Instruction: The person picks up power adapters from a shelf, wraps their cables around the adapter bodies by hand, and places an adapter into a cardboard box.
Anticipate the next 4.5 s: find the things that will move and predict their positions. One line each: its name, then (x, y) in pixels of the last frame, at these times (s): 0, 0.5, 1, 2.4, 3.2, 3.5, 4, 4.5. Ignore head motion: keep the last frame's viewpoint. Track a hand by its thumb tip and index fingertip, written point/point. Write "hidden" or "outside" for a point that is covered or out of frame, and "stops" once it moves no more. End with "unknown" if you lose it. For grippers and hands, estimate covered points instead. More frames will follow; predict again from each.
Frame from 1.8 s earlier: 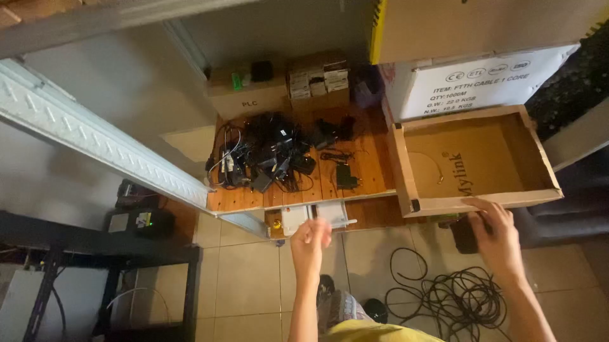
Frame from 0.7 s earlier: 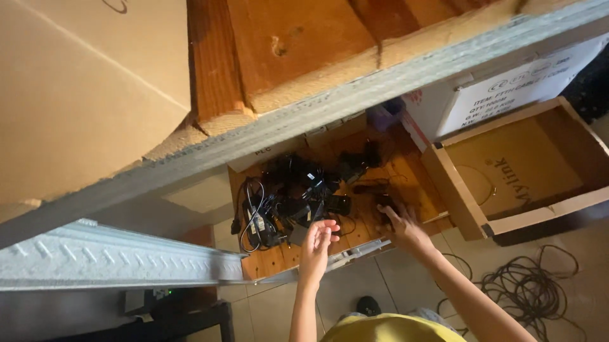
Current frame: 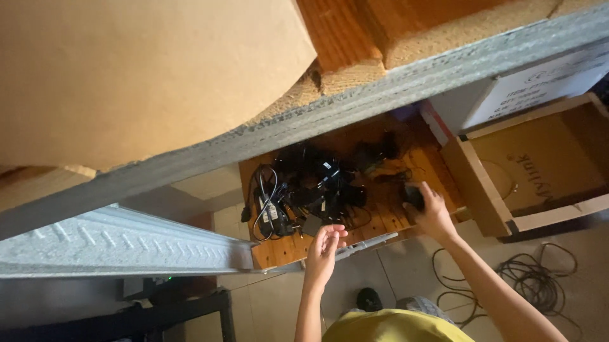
black power adapter with cable: (413, 197) (432, 210) (455, 247) outside outside outside outside outside
left hand: (336, 234)/(342, 230) (393, 222)/(387, 198) (470, 216)/(465, 208) outside (533, 308)/(537, 296) (496, 283)/(499, 306) (522, 313)/(508, 294) (503, 315)/(478, 306)
right hand: (404, 206)/(413, 183) (440, 226)/(443, 196) (471, 252)/(467, 222) outside outside outside outside outside

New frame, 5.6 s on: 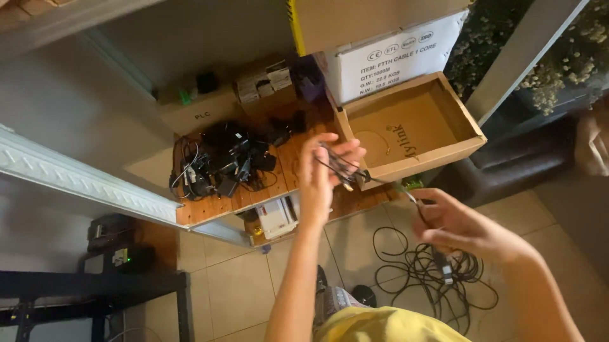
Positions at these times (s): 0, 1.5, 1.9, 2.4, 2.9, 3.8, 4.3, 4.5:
black power adapter with cable: (443, 268) (366, 261) (370, 254) (480, 251) (401, 246) (421, 251) (368, 241) (392, 252)
left hand: (317, 147)/(335, 137) (383, 198)/(385, 194) (335, 162)/(337, 163) (323, 164)/(349, 172) (358, 170)/(380, 186) (391, 181)/(396, 173) (360, 184)/(365, 185) (370, 186)/(376, 189)
right hand: (424, 235)/(402, 200) (390, 210)/(381, 226) (433, 213)/(417, 205) (471, 177)/(453, 185) (530, 196)/(508, 185) (426, 210)/(415, 206) (465, 180)/(442, 176) (445, 198)/(429, 196)

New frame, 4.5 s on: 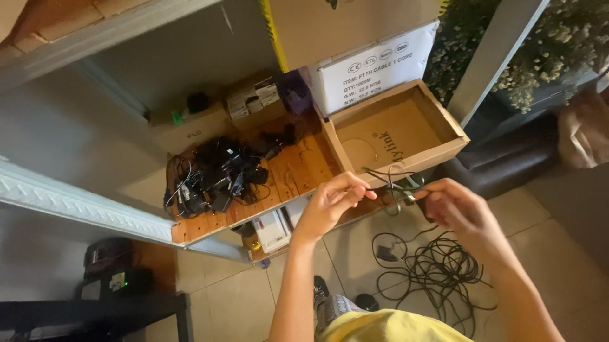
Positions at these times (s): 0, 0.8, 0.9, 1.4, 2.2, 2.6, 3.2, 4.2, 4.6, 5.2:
black power adapter with cable: (386, 253) (408, 262) (397, 261) (358, 292) outside outside (252, 313) (353, 326) (301, 278) (254, 263)
left hand: (362, 189)/(367, 193) (261, 192)/(268, 181) (257, 196)/(260, 185) (321, 228)/(331, 226) (201, 297)/(212, 300) (175, 266)/(185, 278) (245, 248)/(257, 252) (326, 227)/(345, 233) (273, 227)/(295, 220) (255, 217)/(271, 224)
right hand: (434, 198)/(418, 197) (475, 198)/(462, 198) (475, 199)/(461, 201) (400, 213)/(395, 192) (564, 189)/(557, 207) outside/(600, 209) outside (454, 198)/(438, 180) (414, 134)/(413, 140) (397, 101)/(388, 108)

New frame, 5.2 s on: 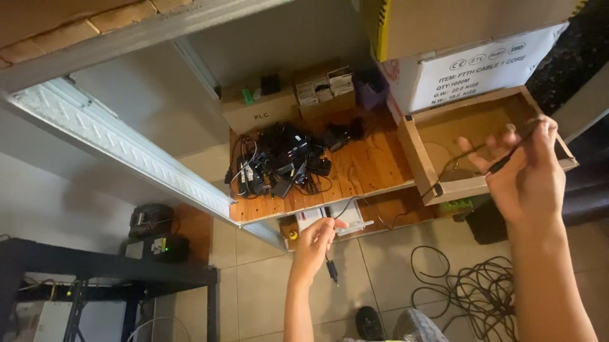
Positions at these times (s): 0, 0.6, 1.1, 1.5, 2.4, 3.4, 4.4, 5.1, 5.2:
black power adapter with cable: (332, 271) (348, 256) (349, 274) (314, 278) (341, 253) (347, 196) (345, 257) (344, 289) (364, 284)
left hand: (331, 221)/(344, 230) (356, 249)/(360, 232) (351, 255)/(365, 230) (340, 198)/(355, 195) (332, 195)/(332, 184) (336, 198)/(329, 200) (333, 194)/(345, 205) (351, 190)/(367, 207) (349, 195)/(380, 203)
right hand: (544, 123)/(531, 130) (435, 139)/(414, 147) (415, 137)/(403, 139) (401, 149)/(385, 145) (359, 202)/(344, 199) (369, 189)/(357, 197) (365, 210)/(369, 204) (367, 226)/(357, 202) (383, 227)/(372, 212)

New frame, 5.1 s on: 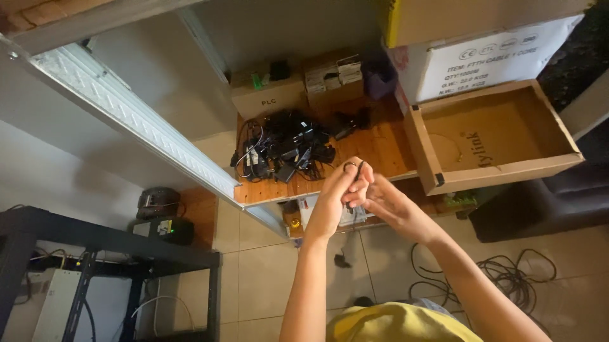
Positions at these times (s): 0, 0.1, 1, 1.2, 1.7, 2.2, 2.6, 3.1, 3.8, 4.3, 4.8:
black power adapter with cable: (341, 260) (360, 255) (436, 217) (442, 289) (427, 224) (510, 275) (521, 300) (455, 265) (532, 302) (460, 269) (481, 255)
left hand: (352, 164)/(366, 181) (349, 169)/(379, 178) (423, 190)/(432, 189) (409, 187)/(420, 190) (382, 186)/(390, 188) (377, 176)/(385, 179) (427, 185)/(436, 196) (455, 198)/(465, 208) (460, 207)/(458, 218) (469, 214)/(466, 217) (444, 226)/(447, 217)
right hand: (367, 203)/(358, 180) (382, 204)/(372, 189) (443, 215)/(447, 221) (444, 220)/(450, 224) (445, 238)/(447, 243) (476, 240)/(468, 233) (475, 240)/(471, 230) (477, 246)/(475, 238) (474, 246)/(477, 240) (482, 231)/(494, 224) (492, 221)/(491, 210)

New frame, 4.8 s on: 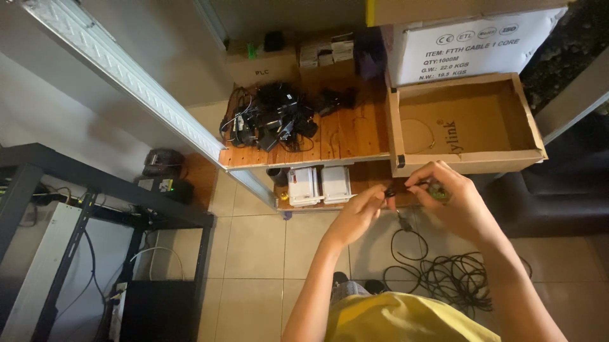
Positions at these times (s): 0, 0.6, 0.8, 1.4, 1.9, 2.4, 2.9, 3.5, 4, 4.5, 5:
black power adapter with cable: (404, 223) (379, 244) (376, 188) (384, 229) (383, 255) (357, 213) (349, 247) (307, 161) (308, 218) (296, 174) (302, 167)
left hand: (380, 196)/(388, 190) (380, 178)/(388, 188) (372, 177)/(382, 180) (387, 166)/(400, 174) (398, 157)/(405, 175) (377, 161)/(373, 181) (359, 160)/(375, 177) (293, 134)/(306, 147) (254, 143)/(266, 149) (285, 149)/(294, 166) (301, 151)/(310, 168)
right hand: (414, 192)/(413, 181) (395, 181)/(392, 166) (392, 187)/(384, 168) (404, 177)/(404, 167) (414, 151)/(408, 136) (383, 162)/(378, 161) (365, 153)/(363, 155) (328, 177)/(322, 172) (312, 197)/(310, 190) (322, 182)/(325, 172) (312, 167)/(315, 160)

